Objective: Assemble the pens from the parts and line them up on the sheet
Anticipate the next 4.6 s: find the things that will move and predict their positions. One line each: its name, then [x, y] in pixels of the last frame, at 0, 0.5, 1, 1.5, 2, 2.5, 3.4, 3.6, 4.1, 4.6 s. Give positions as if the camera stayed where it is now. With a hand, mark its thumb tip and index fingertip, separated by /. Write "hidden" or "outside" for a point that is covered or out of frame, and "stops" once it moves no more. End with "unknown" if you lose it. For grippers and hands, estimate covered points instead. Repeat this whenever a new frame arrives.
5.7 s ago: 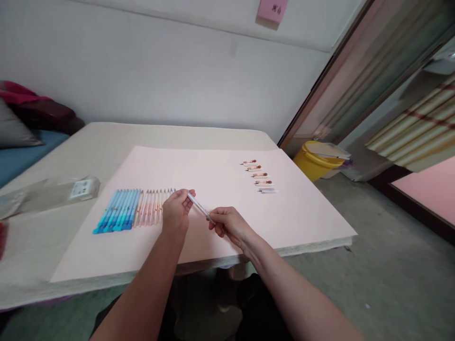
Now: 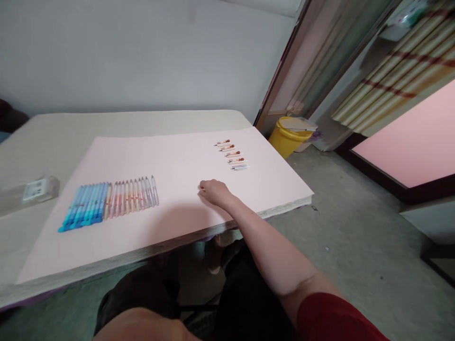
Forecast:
pale blue pen front barrel: [240, 169] [240, 169] [240, 169] [231, 168] [187, 185] [186, 186] [178, 191] [172, 187] [158, 180] [152, 180]
pale grey pen rear barrel: [240, 166] hidden hidden hidden [189, 182] stops
thin white pen refill: hidden hidden hidden hidden [178, 179] [175, 179] [176, 177] [176, 177] [173, 184] [151, 175]
right hand: [202, 192]/[202, 190] [231, 170]/[230, 167] [243, 171]/[241, 163] [237, 170]/[234, 166] [195, 187]/[196, 183] [197, 189]/[196, 187] [189, 192]/[189, 194] [209, 179]/[208, 181] [201, 191]/[199, 193] [194, 189]/[195, 191]

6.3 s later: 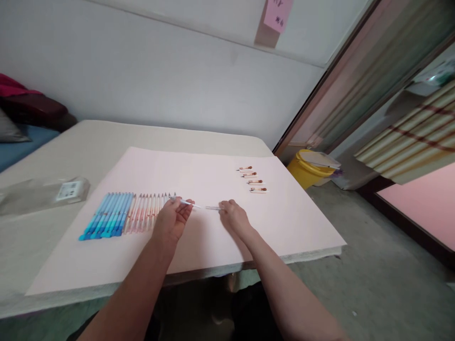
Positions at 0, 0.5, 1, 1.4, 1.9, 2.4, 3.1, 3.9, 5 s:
pale blue pen front barrel: [181, 201] [179, 201] [181, 202] [185, 202] [186, 202] [187, 201] [191, 201] [187, 203] [191, 199]
pale grey pen rear barrel: [214, 207] [210, 208] [207, 209] [205, 210] [205, 209] [204, 210] [207, 211] [203, 214] [206, 211]
left hand: [182, 199]/[180, 199] [179, 199]/[179, 199] [181, 198]/[180, 199] [187, 200]/[186, 200] [187, 200]/[188, 199] [188, 199]/[189, 199] [194, 198]/[193, 198] [192, 198]/[188, 196] [194, 197]/[186, 192]
right hand: [225, 210]/[222, 208] [218, 212]/[216, 210] [216, 213]/[215, 211] [213, 215]/[211, 215] [214, 215]/[211, 216] [215, 212]/[210, 216] [213, 215]/[210, 220] [212, 219]/[210, 225] [213, 218]/[212, 224]

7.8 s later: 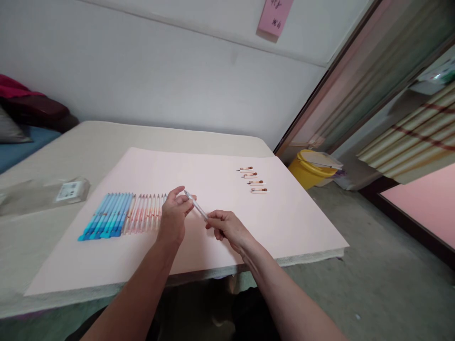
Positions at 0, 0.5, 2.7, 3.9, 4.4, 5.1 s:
pale blue pen front barrel: [191, 199] [192, 199] hidden [180, 202] stops
pale grey pen rear barrel: [203, 214] [204, 214] hidden [180, 219] stops
left hand: [194, 199]/[185, 188] [194, 199]/[186, 189] [218, 218]/[223, 215] [213, 212]/[218, 213] unknown

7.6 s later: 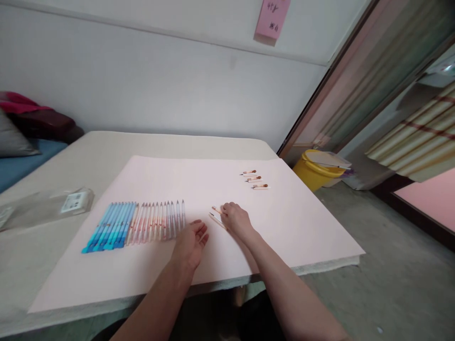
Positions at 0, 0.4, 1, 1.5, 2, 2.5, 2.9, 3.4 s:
cream pen front barrel: [216, 218] [213, 217] [202, 223] [194, 215] [184, 209] [188, 211] [198, 215] [197, 216]
thin white pen refill: [216, 223] [212, 220] [209, 217] [205, 214] [204, 221] [205, 221] [208, 222] [212, 222]
left hand: [203, 224]/[200, 221] [206, 227]/[204, 224] [209, 224]/[206, 222] [195, 212]/[193, 210] [181, 207]/[180, 205] [189, 206]/[186, 207] [205, 212]/[204, 215] [199, 211]/[196, 214]
right hand: [225, 212]/[223, 213] [219, 223]/[219, 222] [210, 227]/[211, 229] [219, 220]/[222, 232] [220, 225]/[224, 236] [219, 224]/[220, 235] [214, 222]/[215, 224] [222, 211]/[223, 217]

